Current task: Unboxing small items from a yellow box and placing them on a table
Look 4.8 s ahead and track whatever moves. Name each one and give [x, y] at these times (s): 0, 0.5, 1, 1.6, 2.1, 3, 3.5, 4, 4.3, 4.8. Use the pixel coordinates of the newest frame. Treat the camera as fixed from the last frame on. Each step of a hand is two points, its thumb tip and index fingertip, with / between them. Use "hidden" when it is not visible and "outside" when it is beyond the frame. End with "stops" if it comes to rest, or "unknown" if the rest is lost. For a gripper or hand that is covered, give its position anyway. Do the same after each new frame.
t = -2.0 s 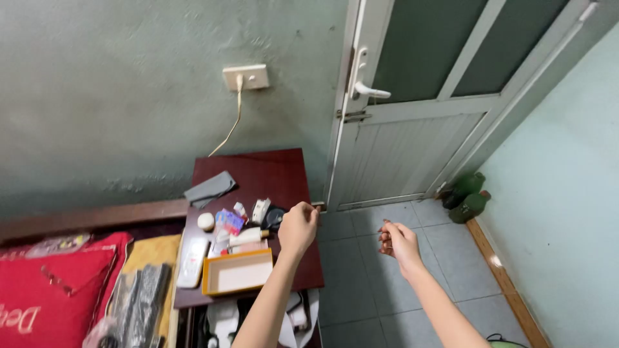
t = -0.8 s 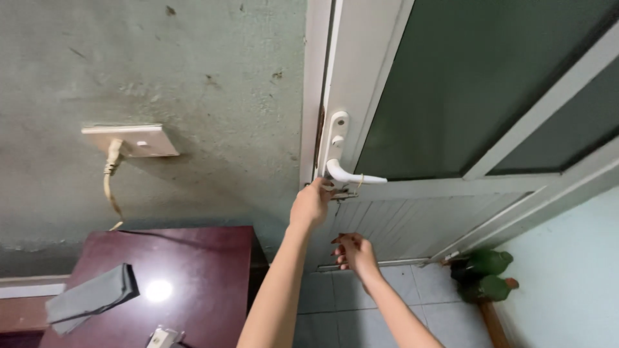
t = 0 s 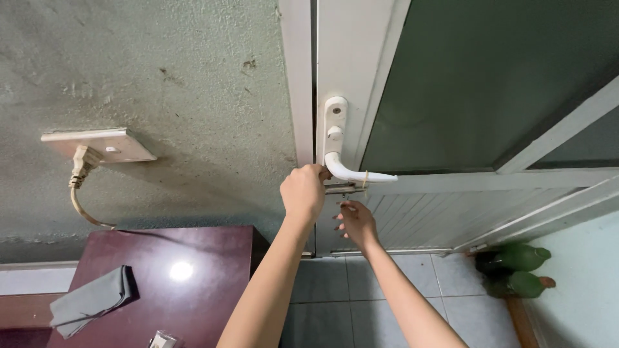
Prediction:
white door with dark glass panels: [455, 176] [443, 173] [439, 171] [438, 171] hidden hidden hidden hidden hidden hidden
yellow cardboard box: outside outside outside outside outside outside [359, 346] outside outside hidden
left hand: [324, 177]/[326, 177] [319, 181]/[321, 178] [312, 187]/[316, 178] [313, 185]/[318, 179] [315, 191]/[314, 191] [294, 318]/[294, 336] outside outside outside unknown
right hand: [340, 209]/[339, 205] [336, 210]/[337, 200] [335, 212]/[340, 204] [334, 211]/[335, 205] [350, 227]/[344, 219] [374, 334]/[379, 326] outside outside outside outside

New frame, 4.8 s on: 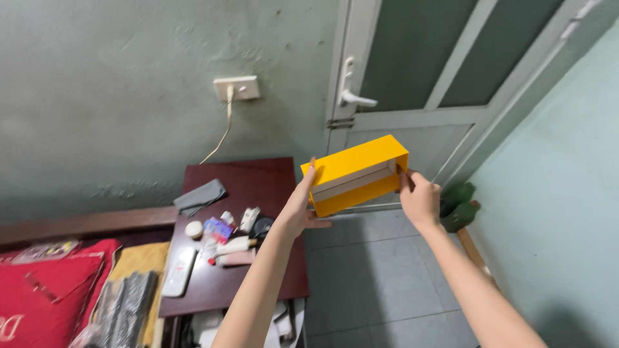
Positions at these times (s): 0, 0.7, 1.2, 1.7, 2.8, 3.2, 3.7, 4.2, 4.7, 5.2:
yellow cardboard box: [356, 175] [352, 171] [360, 172] [377, 197] [374, 208] [376, 209] [356, 223] [360, 217] [354, 242] [342, 211]
left hand: [315, 154]/[313, 174] [331, 177]/[307, 149] [334, 176]/[311, 142] [363, 228]/[353, 152] [292, 172]/[318, 170] [284, 183]/[307, 182] [288, 189]/[305, 188] [321, 197]/[311, 197] [324, 203]/[322, 201] [300, 189]/[300, 191]
right hand: [402, 173]/[402, 175] [436, 143]/[399, 141] [453, 143]/[422, 139] [404, 174]/[398, 187] [408, 201]/[398, 214] [403, 207]/[383, 227] [395, 210]/[381, 229] [396, 203]/[389, 224] [413, 195]/[378, 198] [390, 201]/[382, 199]

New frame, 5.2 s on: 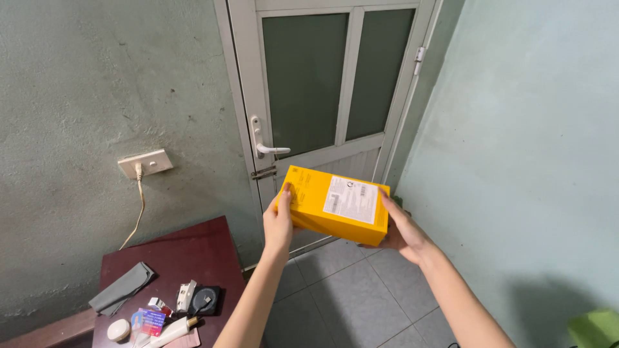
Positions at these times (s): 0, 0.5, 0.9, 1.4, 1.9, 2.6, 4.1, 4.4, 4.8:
yellow cardboard box: [335, 205] [345, 224] [346, 224] [355, 222] [361, 216] [371, 222] [365, 237] [362, 243] [297, 252]
left hand: [291, 187]/[290, 189] [298, 188]/[299, 184] [323, 209]/[304, 204] [330, 208]/[304, 202] [325, 205]/[313, 206] [328, 201]/[317, 195] [313, 207]/[311, 192] [307, 226]/[305, 200] [226, 249]/[250, 244]
right hand: [380, 192]/[371, 192] [382, 215]/[376, 225] [381, 205]/[406, 170] [338, 246]/[339, 206] [463, 206]/[464, 200] [408, 213]/[405, 205] [404, 233]/[396, 226] [408, 228]/[390, 226] [374, 242]/[350, 244]

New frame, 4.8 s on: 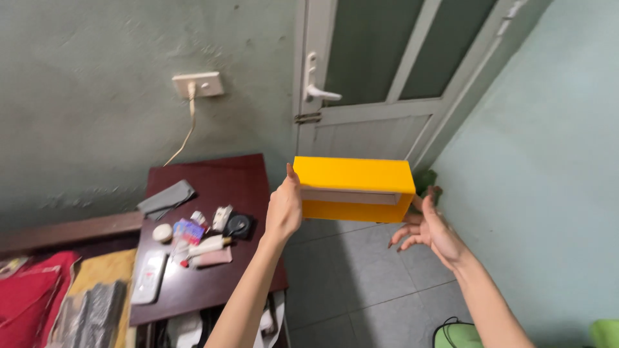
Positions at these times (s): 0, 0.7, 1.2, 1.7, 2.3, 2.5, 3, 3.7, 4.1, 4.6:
yellow cardboard box: [353, 189] [239, 258] [236, 280] [231, 277] [231, 277] [231, 277] [231, 277] [231, 277] [237, 277] [242, 279]
purple and red printed card: [192, 231] [192, 231] [192, 231] [192, 231] [192, 231] [192, 231] [193, 235] [219, 240] [240, 277] [238, 285]
left hand: [283, 173]/[299, 176] [211, 279]/[207, 278] [210, 301]/[208, 298] [203, 301]/[203, 293] [185, 266]/[188, 254] [180, 271]/[185, 263] [179, 291]/[183, 281] [197, 285]/[198, 277] [213, 291]/[209, 280] [212, 297]/[212, 285]
right hand: [430, 197]/[398, 196] [282, 252]/[286, 263] [280, 278]/[286, 281] [274, 279]/[285, 266] [226, 244]/[228, 243] [218, 245]/[225, 242] [206, 244]/[208, 246] [237, 246]/[238, 243] [263, 274]/[262, 273] [257, 282]/[258, 279]

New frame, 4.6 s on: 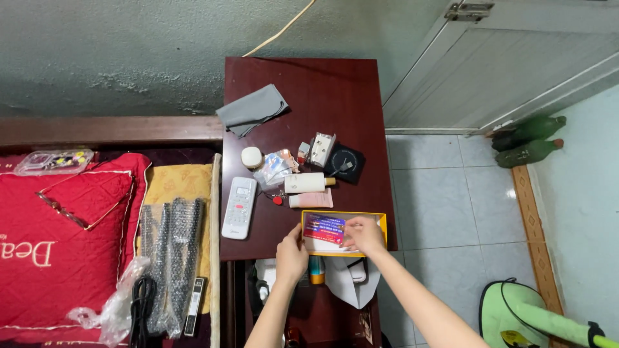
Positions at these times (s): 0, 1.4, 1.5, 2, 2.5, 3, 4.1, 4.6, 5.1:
left hand: [302, 242]/[299, 225] [305, 225]/[310, 225] [297, 225]/[300, 216] [292, 226]/[294, 214] [309, 241]/[298, 213] [307, 236]/[296, 219] [307, 235]/[294, 212] [298, 220]/[289, 205] [270, 211]/[273, 198]
right hand: [347, 229]/[346, 225] [338, 213]/[339, 225] [336, 202]/[340, 223] [344, 213]/[338, 209] [341, 230]/[343, 198] [356, 227]/[352, 217] [349, 223]/[351, 212] [348, 213]/[341, 221] [289, 188]/[280, 168]

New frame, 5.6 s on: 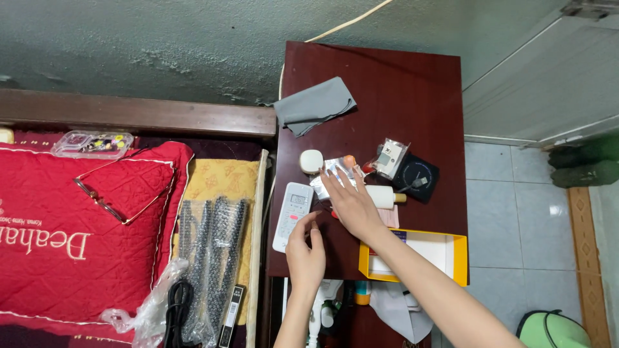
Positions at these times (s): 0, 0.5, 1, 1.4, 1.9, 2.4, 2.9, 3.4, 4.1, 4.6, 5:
small blue ID photo in sleeve: [331, 177] [336, 181] [335, 206] [343, 204] [356, 201] [361, 200] [330, 207] [332, 206] stops
small clear plastic bag: [322, 186] [326, 190] [330, 218] [334, 215] [333, 211] [313, 215] [320, 216] [344, 227] [400, 235] [430, 229] [438, 229]
left hand: [313, 229]/[318, 214] [318, 222]/[318, 209] [322, 215]/[322, 205] [331, 214]/[322, 208] [316, 210]/[320, 208] [295, 216]/[295, 211] [307, 217]/[310, 208] [328, 223]/[331, 209] [379, 230]/[379, 225] [395, 234]/[397, 233] [405, 235]/[405, 230]
right hand: [335, 202]/[324, 174] [340, 201]/[330, 191] [348, 227]/[334, 219] [349, 205]/[357, 191] [362, 197]/[360, 201] [362, 198]/[365, 190] [359, 195]/[354, 194] [358, 218]/[359, 222] [394, 223]/[402, 216] [423, 218]/[418, 216] [430, 219]/[425, 215]

